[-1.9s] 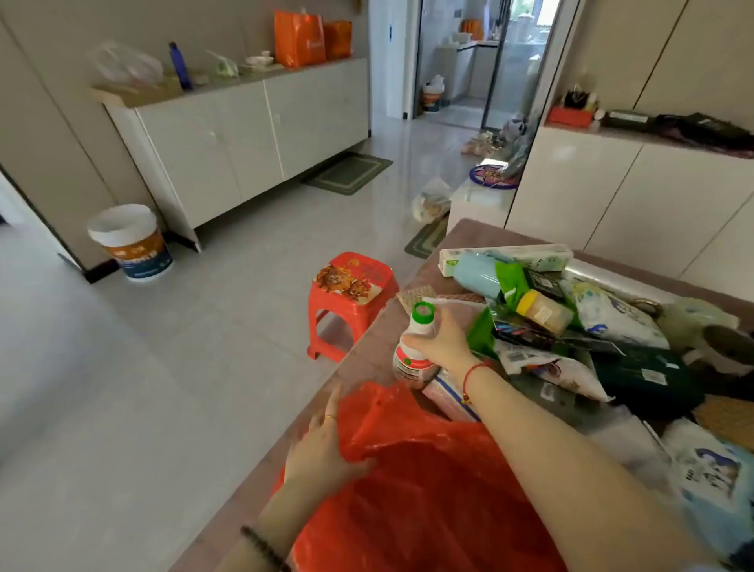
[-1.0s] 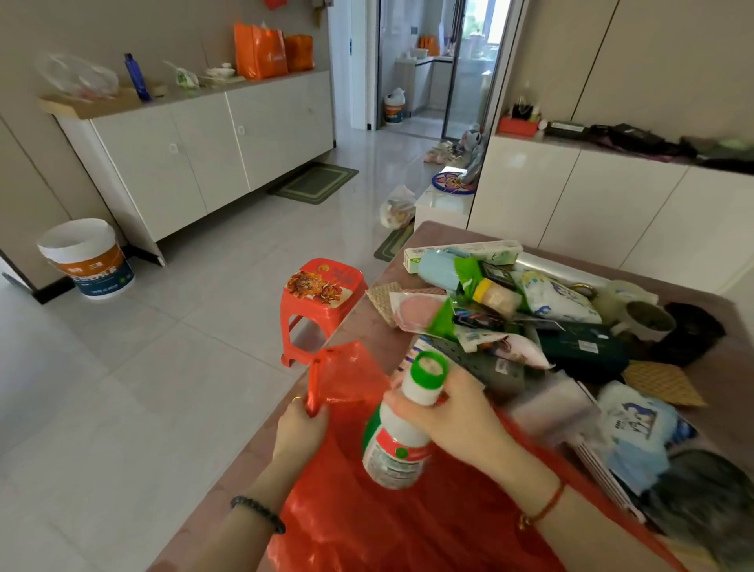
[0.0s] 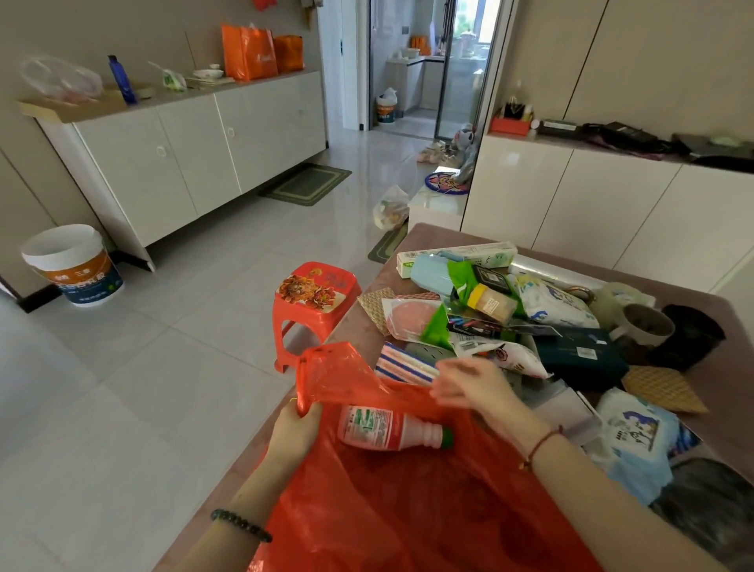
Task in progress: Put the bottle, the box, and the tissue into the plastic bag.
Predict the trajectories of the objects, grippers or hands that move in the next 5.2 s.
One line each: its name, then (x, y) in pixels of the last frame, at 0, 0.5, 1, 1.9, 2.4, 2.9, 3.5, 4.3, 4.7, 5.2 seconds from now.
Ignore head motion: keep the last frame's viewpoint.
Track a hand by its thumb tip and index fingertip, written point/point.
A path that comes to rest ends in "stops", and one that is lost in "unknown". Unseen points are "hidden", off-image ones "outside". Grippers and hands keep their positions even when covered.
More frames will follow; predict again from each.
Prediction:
red plastic bag: (418, 489) (388, 479) (416, 514) (447, 523) (440, 536) (438, 545) (443, 522) (447, 489) (455, 522) (476, 545)
blue striped sponge: (406, 366) (397, 365) (403, 417) outside stops
lint roller with clear cover: (565, 415) (565, 415) (565, 415) (554, 423) (589, 379) (381, 485) (363, 509) stops
left hand: (323, 392)/(327, 405) (320, 393)/(321, 400) (321, 396)/(327, 402) (334, 398)/(331, 409) (333, 406)/(326, 411) (326, 414)/(334, 423) (340, 398)/(342, 409) (330, 340)/(342, 357) (329, 385)/(340, 400) (349, 415)/(356, 422)
right hand: (435, 371)/(433, 368) (404, 380)/(412, 366) (405, 412)/(415, 395) (533, 448)/(588, 384) (566, 394)/(633, 364) (384, 500)/(393, 452) (574, 516)/(565, 485) (470, 531)/(443, 474) outside (654, 484)/(632, 462)

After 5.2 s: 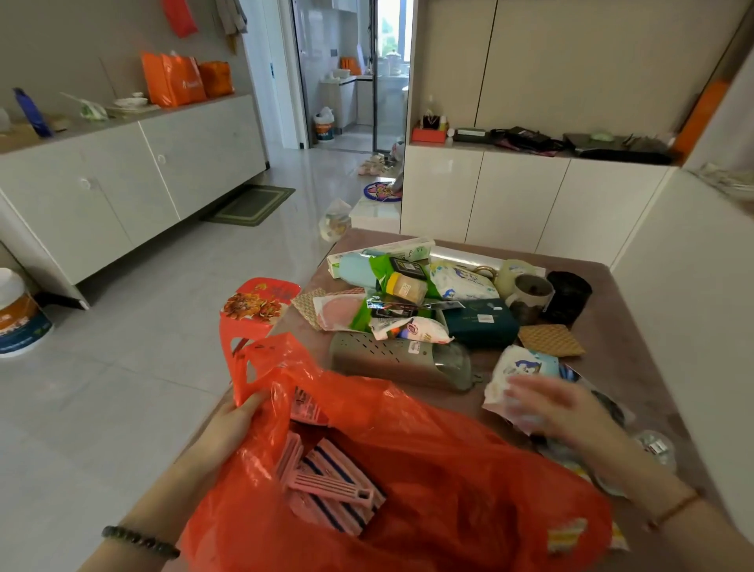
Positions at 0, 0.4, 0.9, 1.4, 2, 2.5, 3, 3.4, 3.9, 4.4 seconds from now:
red plastic bag: (383, 478) (373, 463) (370, 468) (368, 473) (370, 457) (352, 434) (350, 454) (369, 463) (379, 501) (379, 501)
blue and white baby wipes pack: (527, 380) (521, 380) (530, 368) (334, 461) (356, 447) stops
white printed pouch: (412, 329) (412, 329) (412, 329) (412, 329) (412, 329) (405, 329) (427, 317) (334, 461) (327, 497) (322, 526)
left hand: (266, 389)/(276, 396) (255, 394)/(266, 397) (256, 389)/(264, 393) (247, 387)/(257, 401) (241, 383)/(250, 401) (246, 379)/(257, 391) (242, 385)/(251, 396) (238, 373)/(228, 373) (297, 402)/(296, 353) (293, 534)/(329, 455)
right hand: (502, 396)/(498, 388) (480, 372)/(540, 358) (518, 354)/(555, 350) (352, 476)/(328, 416) (419, 359)/(412, 346) (423, 337)/(427, 319) (441, 333)/(442, 328) (351, 479)/(369, 442) unknown

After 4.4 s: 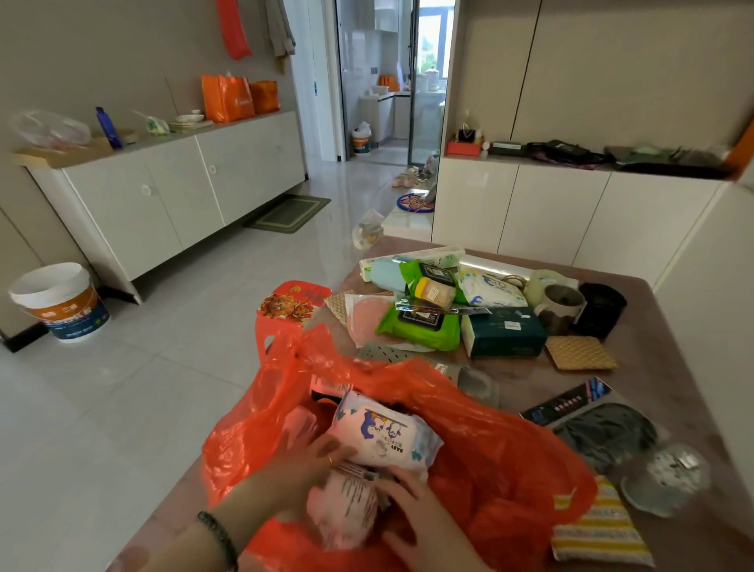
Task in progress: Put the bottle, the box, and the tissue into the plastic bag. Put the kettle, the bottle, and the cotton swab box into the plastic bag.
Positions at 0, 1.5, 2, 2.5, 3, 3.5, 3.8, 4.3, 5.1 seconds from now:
red plastic bag: (395, 460) (395, 460) (395, 460) (373, 448) (363, 435) (380, 394) (392, 382) (361, 361) (364, 412)
white printed pouch: (344, 507) hidden (317, 495) stops
gray-green perforated holder with clear lid: (436, 374) (434, 353) (487, 271) (389, 445) (359, 417) stops
toothpick jar with yellow lid: (435, 292) (435, 292) (435, 292) (435, 292) (435, 292) (435, 292) (435, 292) (429, 291) (393, 348)
left hand: (318, 511)/(354, 441) (398, 348)/(368, 332) (394, 366)/(384, 303) (302, 338)/(311, 326) (332, 340)/(309, 342) (327, 313)/(316, 339) (335, 308)/(319, 336) (335, 306)/(307, 339) (327, 313)/(310, 340)
right hand: (377, 553)/(365, 492) (468, 392)/(480, 351) (561, 330)/(579, 233) (418, 509)/(454, 416) (393, 446)/(426, 386) (509, 347)/(483, 396) (487, 293)/(491, 289) (435, 297)/(438, 292) (384, 365)/(368, 341)

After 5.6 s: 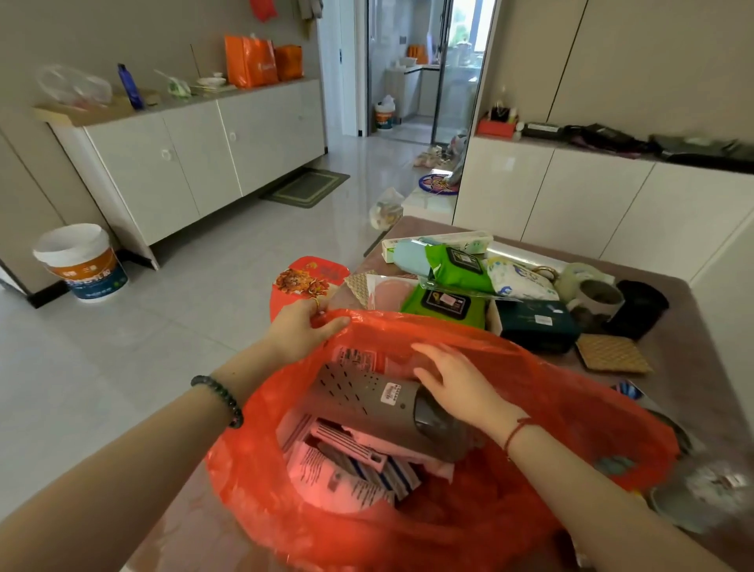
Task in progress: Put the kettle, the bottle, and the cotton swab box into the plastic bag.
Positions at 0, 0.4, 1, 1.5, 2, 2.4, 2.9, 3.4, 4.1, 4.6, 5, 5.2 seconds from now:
red plastic bag: (418, 442) (410, 445) (414, 440) (406, 446) (402, 444) (399, 439) (411, 445) (407, 445) (385, 445) (388, 441) (380, 435) (397, 427)
yellow striped sponge: (623, 521) (623, 521) (623, 521) (644, 558) (453, 440) (426, 516) (426, 516) (426, 516) (426, 516) hidden hidden hidden
green cotton swab box with clear lid: (703, 494) (703, 494) (703, 494) (703, 494) (703, 494) (703, 494) (711, 494) outside (624, 455) (653, 454) (551, 472) (545, 467)
left hand: (349, 318)/(340, 325) (349, 310)/(341, 331) (366, 288)/(366, 312) (360, 302)/(358, 322) (360, 297)/(357, 318) (355, 299)/(356, 319) (356, 302)/(357, 321) (365, 309)/(366, 327) outside/(587, 569) (470, 521)/(488, 491) (504, 542)/(520, 473) (533, 520)/(561, 470)
right hand: (411, 363)/(409, 337) (488, 552)/(445, 548) (610, 539)/(640, 521) (644, 555)/outside (499, 468)/(504, 440) (622, 461)/(635, 430) (658, 499)/(747, 484) (734, 459)/outside (606, 442)/(618, 429) (645, 450)/(624, 431) (529, 473)/(530, 454) (504, 485)/(510, 456)

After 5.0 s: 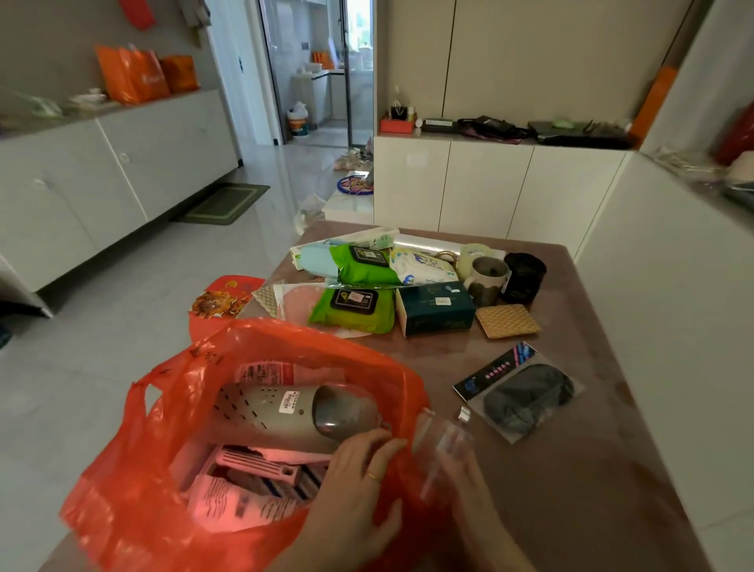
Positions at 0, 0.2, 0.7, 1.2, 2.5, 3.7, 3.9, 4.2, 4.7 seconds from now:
red plastic bag: (253, 448) (269, 444) stops
green cotton swab box with clear lid: (443, 442) (434, 439) (437, 432) (401, 419) (470, 381) (456, 365) (457, 364) (453, 362) (450, 351)
left hand: (403, 520)/(412, 450) (421, 492)/(444, 438) (460, 443)/(427, 381) (418, 412)/(395, 383) (493, 355)/(461, 315) (462, 328)/(427, 301) (459, 329)/(434, 302) (454, 327)/(434, 305) (461, 338)/(442, 300)
right hand: (423, 447)/(428, 429) (404, 465)/(412, 436) (415, 471)/(439, 407) (428, 482)/(416, 407) (444, 433)/(472, 395) (432, 414)/(475, 369) (432, 414)/(476, 367) (429, 409)/(471, 361) (424, 402)/(474, 348)

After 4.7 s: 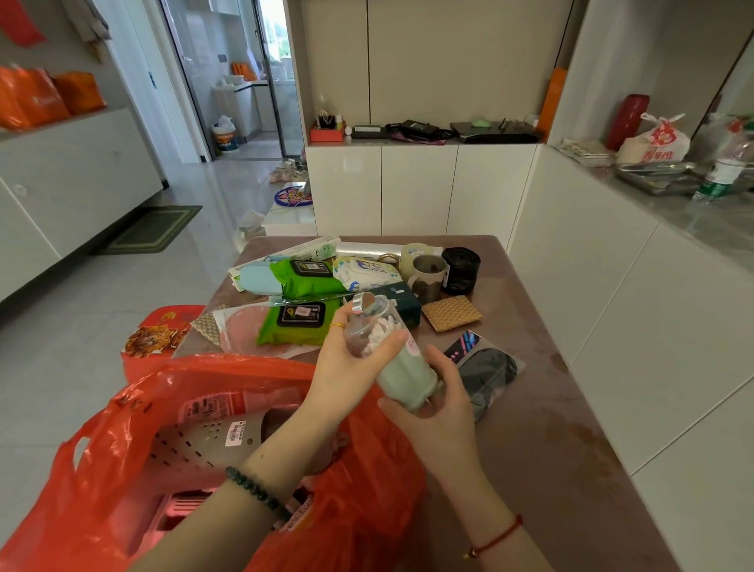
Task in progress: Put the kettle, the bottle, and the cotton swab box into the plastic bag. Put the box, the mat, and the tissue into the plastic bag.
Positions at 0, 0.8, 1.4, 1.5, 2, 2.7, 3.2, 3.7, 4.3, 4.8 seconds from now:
red plastic bag: (224, 472) (224, 472) (224, 472) (224, 472) (240, 493) (284, 401) (307, 448) (264, 398) stops
green cotton swab box with clear lid: (392, 354) (254, 401) (236, 496) (249, 498) (263, 518) hidden hidden hidden hidden hidden
packaged black eye mask: (483, 372) (483, 372) (483, 372) (483, 372) (483, 372) (483, 372) (483, 372) (473, 374) (411, 322) (266, 410)
left hand: (402, 339)/(380, 305) (251, 404)/(267, 375) (183, 440)/(181, 371) (185, 422)/(172, 354) (221, 369)/(216, 393) (248, 267)/(239, 283) (287, 349)/(287, 334) (457, 366)/(425, 355) (420, 315)/(411, 316) (268, 434)/(286, 416)
right hand: (375, 407)/(417, 346) (241, 443)/(252, 394) (233, 531)/(257, 468) (256, 520)/(266, 454) (378, 442)/(399, 383) (423, 286)/(422, 296) (437, 425)/(430, 441) (459, 386)/(499, 377) (425, 331)/(416, 328) (286, 359)/(272, 346)

